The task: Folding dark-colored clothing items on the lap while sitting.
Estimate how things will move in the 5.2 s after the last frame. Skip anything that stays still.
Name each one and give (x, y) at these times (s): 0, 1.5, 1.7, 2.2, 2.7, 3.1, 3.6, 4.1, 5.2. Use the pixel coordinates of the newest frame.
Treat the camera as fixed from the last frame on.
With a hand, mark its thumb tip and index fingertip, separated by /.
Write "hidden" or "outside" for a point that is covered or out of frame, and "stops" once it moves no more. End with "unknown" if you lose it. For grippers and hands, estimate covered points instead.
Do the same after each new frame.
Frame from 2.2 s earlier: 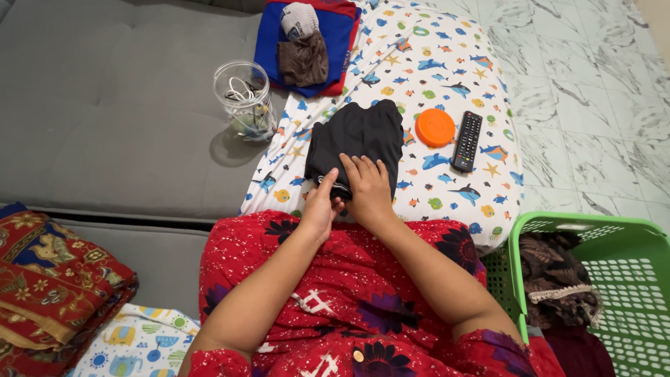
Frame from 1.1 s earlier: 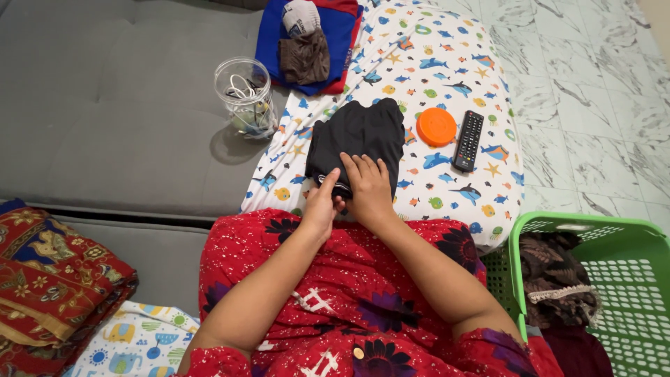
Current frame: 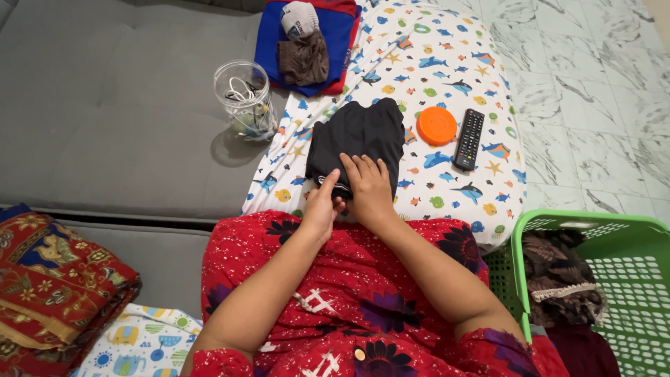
left hand: (335, 173)/(336, 181) (327, 171)/(302, 165) (321, 170)/(296, 165) (331, 175)/(298, 153) (329, 174)/(310, 161) (324, 183)/(297, 169) (342, 203)/(341, 191) (336, 166)/(332, 160) (320, 165)/(328, 167)
right hand: (342, 192)/(344, 154) (352, 193)/(346, 150) (351, 197)/(344, 153) (353, 195)/(344, 154) (351, 186)/(344, 144) (356, 175)/(349, 140) (360, 162)/(354, 131) (363, 160)/(364, 137) (342, 172)/(354, 136)

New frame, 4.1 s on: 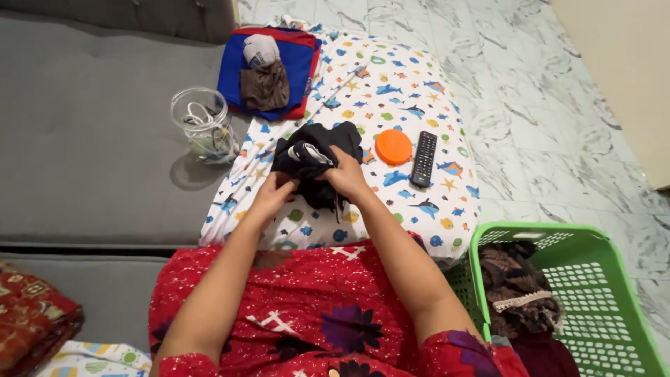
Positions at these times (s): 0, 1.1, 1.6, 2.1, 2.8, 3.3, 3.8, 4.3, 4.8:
left hand: (296, 182)/(293, 178) (281, 182)/(289, 184) (277, 182)/(288, 186) (276, 179)/(290, 184) (272, 181)/(277, 173) (266, 180)/(272, 170) stops
right hand: (319, 175)/(319, 153) (299, 186)/(310, 153) (295, 189)/(308, 153) (284, 183)/(307, 162) (292, 199)/(301, 161) (288, 213)/(296, 163) (297, 208)/(295, 162) (300, 202)/(293, 162) (300, 203)/(293, 162)

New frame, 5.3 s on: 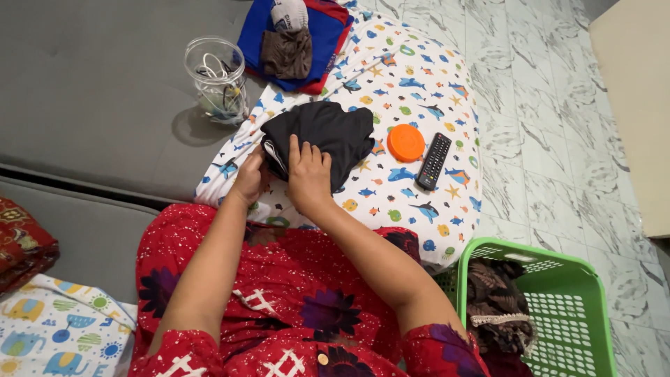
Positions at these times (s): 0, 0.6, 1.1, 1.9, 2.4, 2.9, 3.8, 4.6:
black garment with white trim: (316, 141) (316, 140) (316, 139) (321, 138) (323, 138) (328, 139) stops
left hand: (264, 149)/(276, 141) (264, 151)/(276, 138) (263, 152)/(275, 139) (265, 161)/(275, 117) (291, 163)/(293, 110) (281, 168)/(298, 143) (286, 170)/(303, 140) (291, 170)/(297, 144)
right hand: (296, 176)/(296, 135) (297, 170)/(296, 134) (298, 170)/(296, 134) (299, 176)/(293, 137) (309, 181)/(302, 142) (314, 189)/(303, 148) (316, 187)/(304, 150) (313, 188)/(306, 145)

